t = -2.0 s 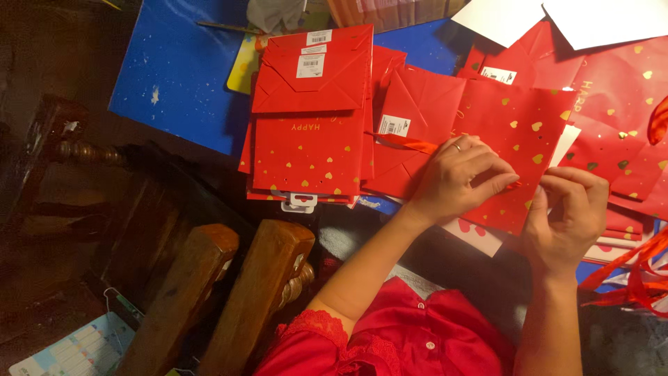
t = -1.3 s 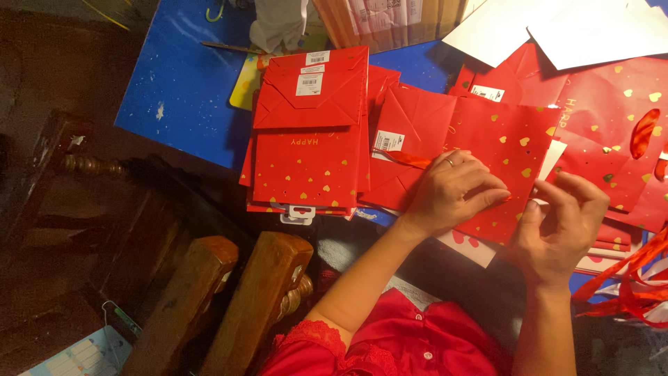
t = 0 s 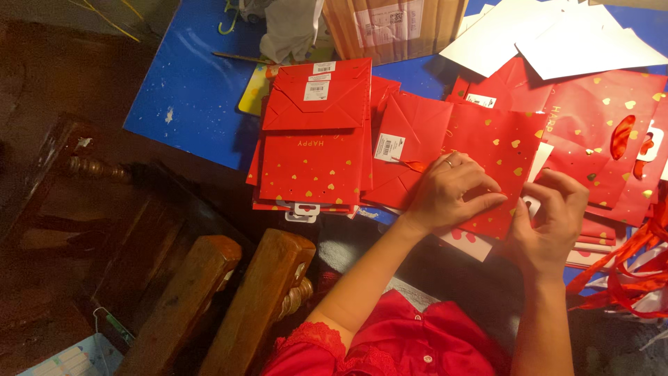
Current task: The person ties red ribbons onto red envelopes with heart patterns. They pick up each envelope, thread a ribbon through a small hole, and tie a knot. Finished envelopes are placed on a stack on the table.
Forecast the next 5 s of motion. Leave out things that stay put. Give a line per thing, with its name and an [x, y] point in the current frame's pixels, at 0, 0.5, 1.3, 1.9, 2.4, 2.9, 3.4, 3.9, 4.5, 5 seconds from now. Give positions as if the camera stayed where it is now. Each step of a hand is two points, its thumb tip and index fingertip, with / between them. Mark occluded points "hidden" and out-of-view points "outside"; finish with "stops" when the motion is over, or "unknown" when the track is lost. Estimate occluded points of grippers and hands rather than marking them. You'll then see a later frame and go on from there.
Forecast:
red satin ribbon: [416, 166] [529, 190] [535, 188] [546, 189] [549, 195] [562, 198] [525, 202] [539, 193] [551, 210] [548, 211]
left hand: [503, 201]/[491, 194] [503, 202]/[490, 195] [504, 202]/[493, 196] [503, 200]/[493, 196] [504, 205]/[496, 197] [506, 212]/[499, 195] [506, 213]/[508, 197] [502, 213]/[505, 188] [502, 209]/[505, 194] [498, 203]/[501, 196]
right hand: [519, 199]/[526, 190] [538, 192]/[540, 192] [528, 196]/[532, 196] [520, 206]/[524, 195] [545, 197]/[551, 193] [519, 210]/[526, 199] [521, 208]/[522, 204] [532, 207]/[545, 188] [535, 199]/[540, 206] [533, 199]/[536, 206]

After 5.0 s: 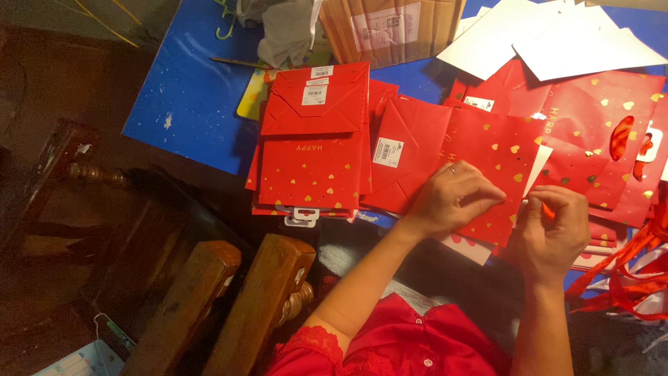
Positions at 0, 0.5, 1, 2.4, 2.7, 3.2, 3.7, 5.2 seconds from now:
red gift bag with gold hearts: [448, 169] [447, 169] [449, 174] [435, 181] [426, 184] [432, 185] [443, 196] [447, 195]
red satin ribbon: [547, 210] [549, 211] [559, 219] hidden [424, 181] hidden hidden hidden
left hand: [497, 203]/[499, 196] [498, 200]/[500, 175] [507, 193]/[505, 172] [485, 236]/[475, 200] [419, 204]/[420, 181] [416, 203]/[411, 163] [417, 213]/[421, 169] [422, 212]/[432, 148]
right hand: [532, 198]/[535, 205] [535, 196]/[537, 203] [547, 197]/[543, 205] [494, 196]/[495, 184] [433, 168]/[429, 162] [435, 179]/[431, 174] [441, 177]/[445, 180] [444, 195]/[446, 187]

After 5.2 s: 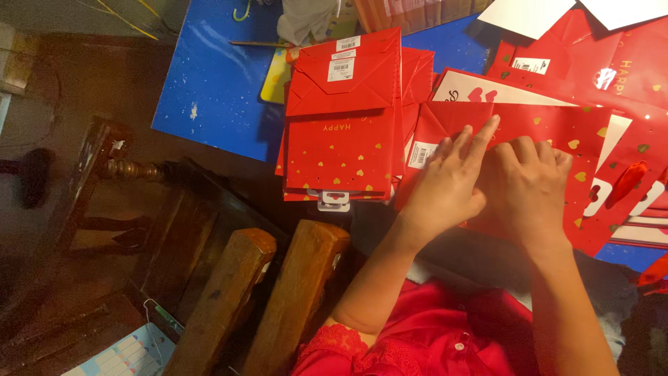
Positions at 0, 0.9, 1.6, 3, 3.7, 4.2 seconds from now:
red gift bag with gold hearts: [503, 167] [503, 166] [500, 172] [501, 184] [491, 183] [491, 183]
left hand: [473, 187]/[489, 114] [471, 156]/[468, 162] [475, 180]/[469, 163] [554, 255]/[572, 235] [606, 316]/[637, 314] [565, 288]/[590, 280]
right hand: [498, 168]/[500, 158] [495, 161]/[508, 158] [489, 170]/[498, 166] outside outside outside

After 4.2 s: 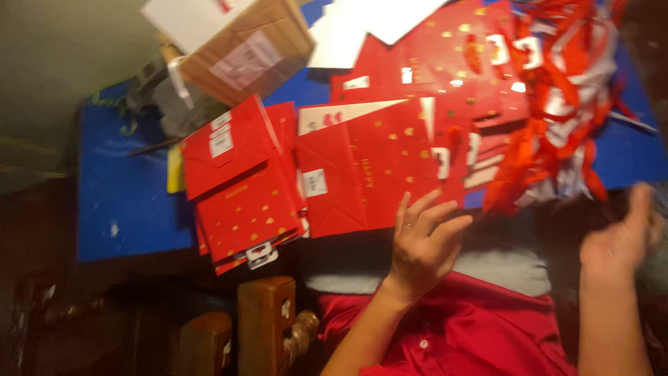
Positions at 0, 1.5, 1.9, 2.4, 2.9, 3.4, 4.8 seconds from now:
red gift bag with gold hearts: [365, 172] [331, 136] [335, 152] [284, 164] [357, 131] [354, 120] [237, 170]
white cardboard sheet: hidden hidden hidden outside [332, 22] stops
left hand: [459, 229]/[466, 213] [196, 170]/[187, 176] [199, 168]/[188, 165] [177, 152]/[165, 148] [270, 183]/[257, 173] [312, 178]/[268, 153] [177, 174]/[124, 169]
right hand: [645, 181]/[644, 187] [323, 142]/[321, 135] [298, 145]/[299, 140] outside/[464, 5] [387, 8]/[371, 16] [398, 91]/[402, 50] [278, 137]/[264, 104]

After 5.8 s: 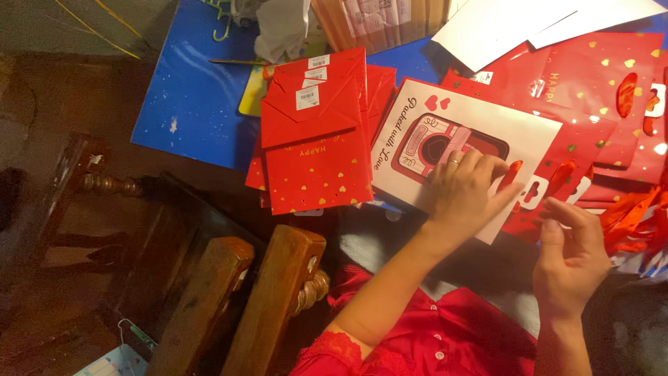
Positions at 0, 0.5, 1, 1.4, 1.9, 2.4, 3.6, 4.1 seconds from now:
red satin ribbon: [510, 175] [502, 168] [479, 161] [478, 185] [474, 172] [482, 177] [484, 180] [493, 187]
left hand: [514, 189]/[496, 174] [490, 177]/[483, 176] [476, 171]/[471, 171] [488, 168]/[492, 162] [472, 164]/[476, 163] [476, 170]/[479, 172] [481, 158]/[481, 153] [511, 166]/[505, 163]
right hand: [550, 222]/[551, 208] [540, 209]/[547, 185] [504, 176]/[524, 143] [498, 172]/[504, 162] [551, 192]/[542, 200] [517, 170]/[539, 153] [522, 178]/[522, 168] [526, 175]/[524, 163]

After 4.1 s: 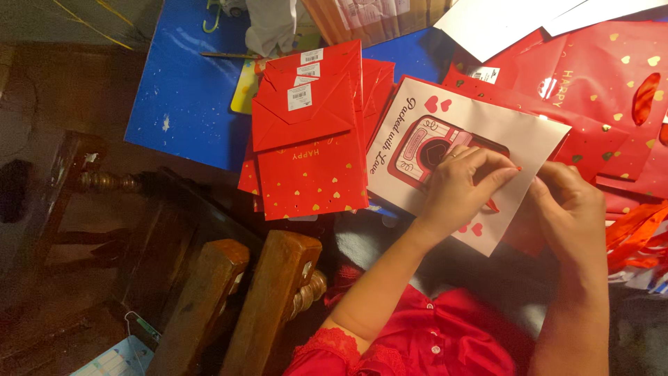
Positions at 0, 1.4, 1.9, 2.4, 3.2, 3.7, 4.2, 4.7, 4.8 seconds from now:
red satin ribbon: [495, 193] [492, 180] [490, 168] [494, 171] [488, 170] [482, 174] stops
left hand: [515, 172]/[508, 168] [510, 174]/[505, 166] [502, 165]/[494, 154] [514, 173]/[508, 166] [508, 163]/[502, 163] [516, 175]/[510, 171] [502, 164]/[494, 163] [516, 173]/[513, 166] [511, 173]/[510, 164]
right hand: [531, 179]/[529, 165] [537, 183]/[532, 179] [534, 175]/[529, 179] [535, 177]/[530, 177] [536, 178]/[531, 177] [539, 177]/[541, 178] [534, 175]/[534, 169] stops

